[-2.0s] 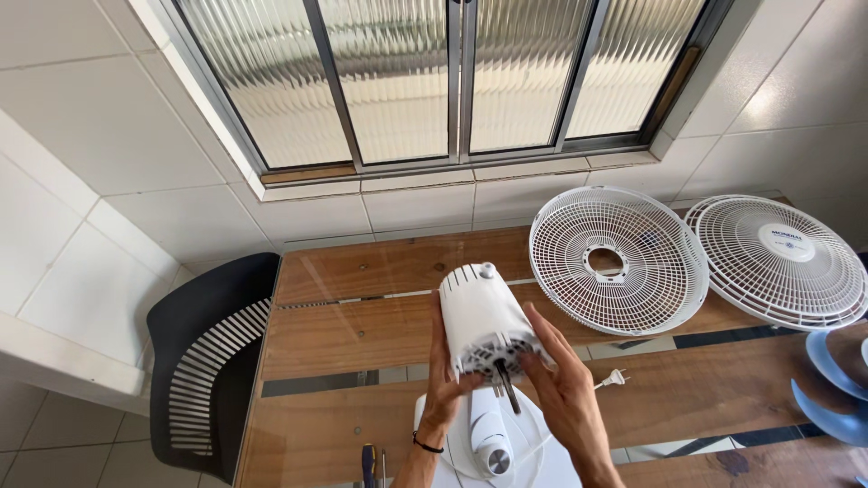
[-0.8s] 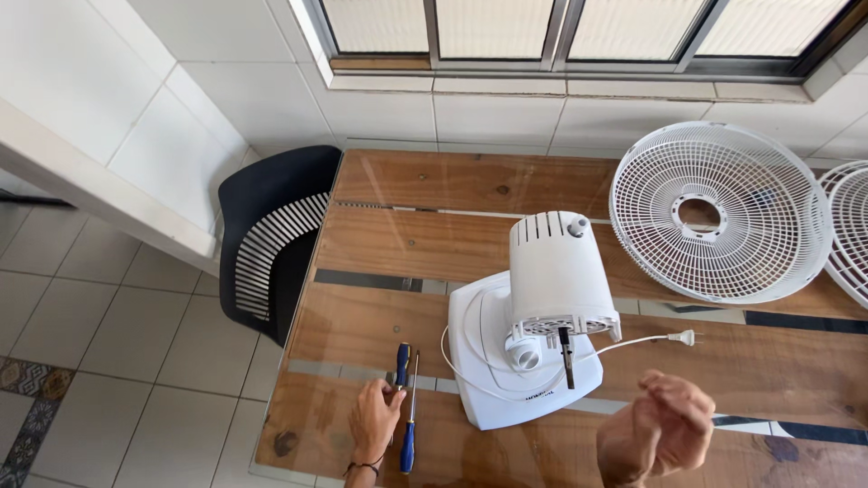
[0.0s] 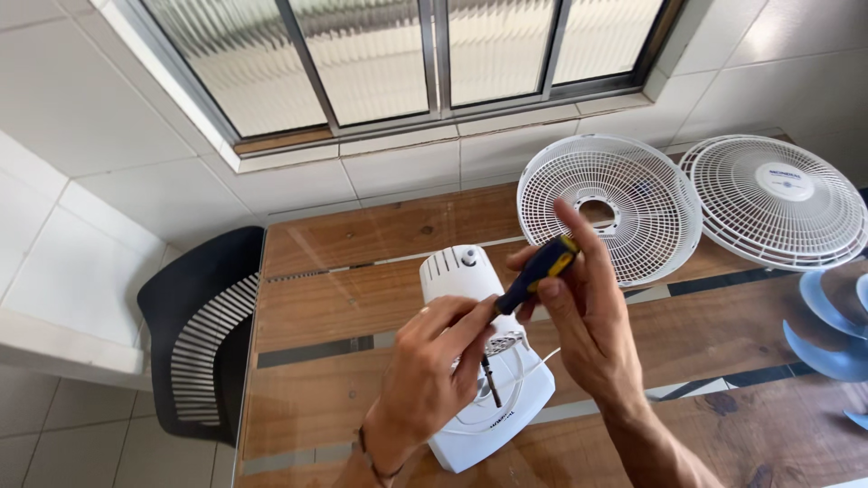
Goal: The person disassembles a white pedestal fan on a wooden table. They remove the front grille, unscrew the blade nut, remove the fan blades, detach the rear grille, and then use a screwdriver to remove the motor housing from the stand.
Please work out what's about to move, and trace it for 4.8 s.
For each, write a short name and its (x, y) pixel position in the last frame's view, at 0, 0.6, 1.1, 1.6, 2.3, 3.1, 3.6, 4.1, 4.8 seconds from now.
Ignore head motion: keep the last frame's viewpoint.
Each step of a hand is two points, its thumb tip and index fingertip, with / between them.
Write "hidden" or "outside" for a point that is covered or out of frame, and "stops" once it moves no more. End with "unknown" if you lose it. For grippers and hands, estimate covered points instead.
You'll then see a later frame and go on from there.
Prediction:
white fan body with motor housing and stand: (483, 346) (485, 333) (481, 332) (479, 332) (480, 332) (482, 334) (472, 337) (469, 335) (468, 343)
screwdriver with navy and yellow handle: (505, 305) (543, 227) (507, 231) (618, 237) (484, 205) (416, 250) (382, 249) (365, 254) (347, 315)
left hand: (489, 330)/(491, 301) (508, 372)/(491, 247) (504, 349)/(488, 266) (497, 346)/(488, 261) (486, 382)/(437, 253) (484, 346)/(433, 265) (481, 343)/(423, 273) (477, 344)/(420, 268) (478, 348)/(426, 266)
right hand: (546, 279)/(559, 206) (530, 183)/(535, 159) (485, 203)/(485, 185) (612, 203)/(639, 175) (477, 153)/(489, 106) (409, 213)/(403, 185) (386, 200)/(376, 165) (398, 201)/(390, 164) (392, 268)/(383, 251)

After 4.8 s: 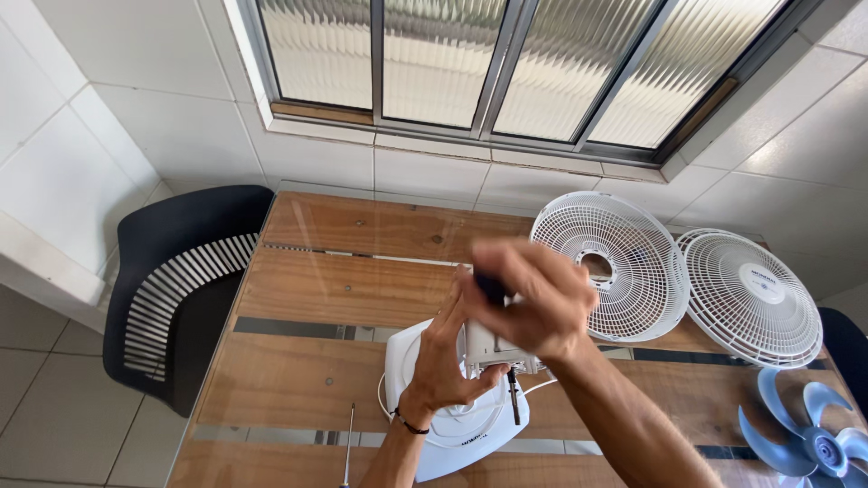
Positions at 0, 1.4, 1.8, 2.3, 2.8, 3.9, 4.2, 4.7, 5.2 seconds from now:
white fan body with motor housing and stand: (488, 359) (491, 336) (482, 319) (492, 341) (506, 353) (498, 343) (498, 344) (512, 341) (473, 324)
screwdriver with navy and yellow handle: (494, 301) (583, 332) (570, 320) (552, 328) (552, 338) (528, 365) (560, 372) (451, 369) (584, 409)
left hand: (506, 366)/(472, 276) (501, 353)/(495, 330) (505, 339)/(506, 330) (495, 353)/(511, 350) (467, 336)/(512, 348) (484, 352)/(506, 362) (488, 343)/(514, 367) (496, 347)/(510, 364) (491, 334)/(479, 326)
right hand: (471, 269)/(480, 250) (606, 358)/(598, 337) (588, 330)/(585, 315) (572, 334)/(566, 319) (572, 340)/(565, 327) (527, 384)/(532, 375) (558, 402)/(575, 382) (439, 397)/(425, 361) (599, 444)/(623, 436)

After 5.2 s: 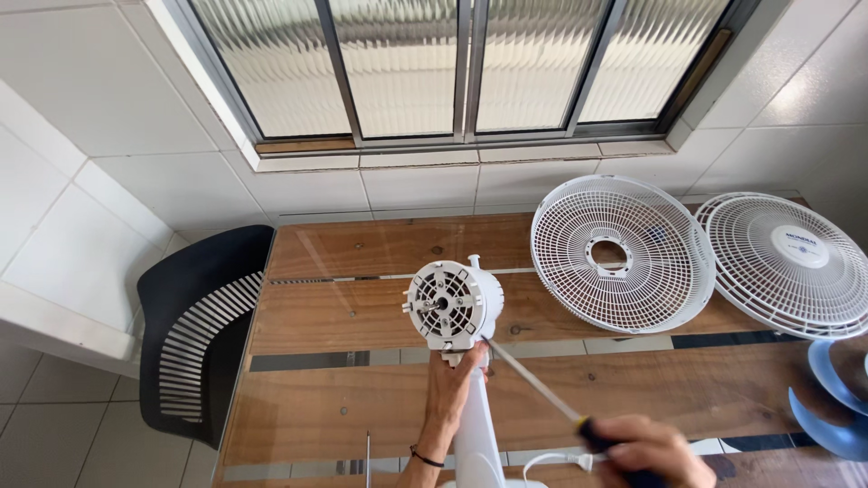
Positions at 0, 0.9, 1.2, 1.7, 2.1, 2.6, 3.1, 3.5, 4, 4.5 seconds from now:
white fan body with motor housing and stand: (464, 339) (368, 329) (366, 321) (364, 318) (367, 327) (361, 332) (376, 319) (368, 330) (496, 341) (501, 363)
screwdriver with navy and yellow handle: (580, 423) (610, 300) (560, 310) (517, 324) (511, 330) (509, 321) (519, 329) (608, 306) (630, 353) (587, 325)
left hand: (482, 348)/(472, 339) (477, 402)/(531, 346) (477, 381)/(517, 345) (470, 385)/(492, 338) (460, 427)/(475, 360) (471, 430)/(477, 343) (473, 376)/(486, 354) (479, 404)/(497, 331) (523, 366)/(496, 265) (528, 370)/(491, 290)
right hand: (599, 460)/(623, 449) (646, 276)/(660, 232) (571, 281)/(584, 237) (521, 299)/(522, 269) (512, 311)/(509, 258) (509, 301)/(515, 270) (521, 326)/(526, 265) (607, 323)/(623, 268) (612, 327)/(599, 307) (548, 325)/(552, 285)

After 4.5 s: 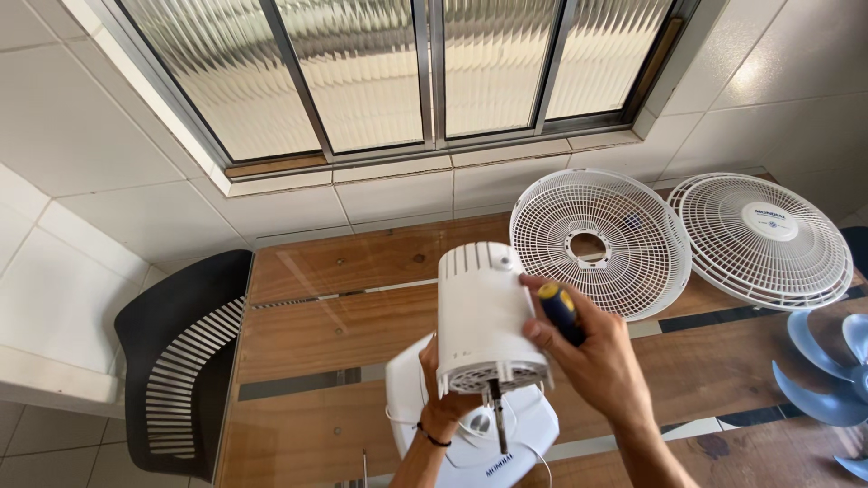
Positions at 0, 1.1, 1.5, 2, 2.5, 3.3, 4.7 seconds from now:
white fan body with motor housing and stand: (486, 366) (456, 416) (467, 419) stops
screwdriver with navy and yellow handle: (564, 320) (556, 379) (583, 361) (574, 351) (586, 349) (579, 394) (551, 325)
left hand: (512, 371)/(468, 294) (398, 400)/(411, 356) (470, 361)/(462, 312) (472, 347)/(465, 333) (465, 347)/(461, 329) (476, 357)/(462, 337) (470, 345)/(457, 331)
right hand: (526, 324)/(527, 284) (528, 373)/(527, 342) (562, 367)/(583, 333) (578, 359)/(606, 334) (601, 357)/(634, 333) (600, 410)/(643, 390) (559, 331)/(575, 292)

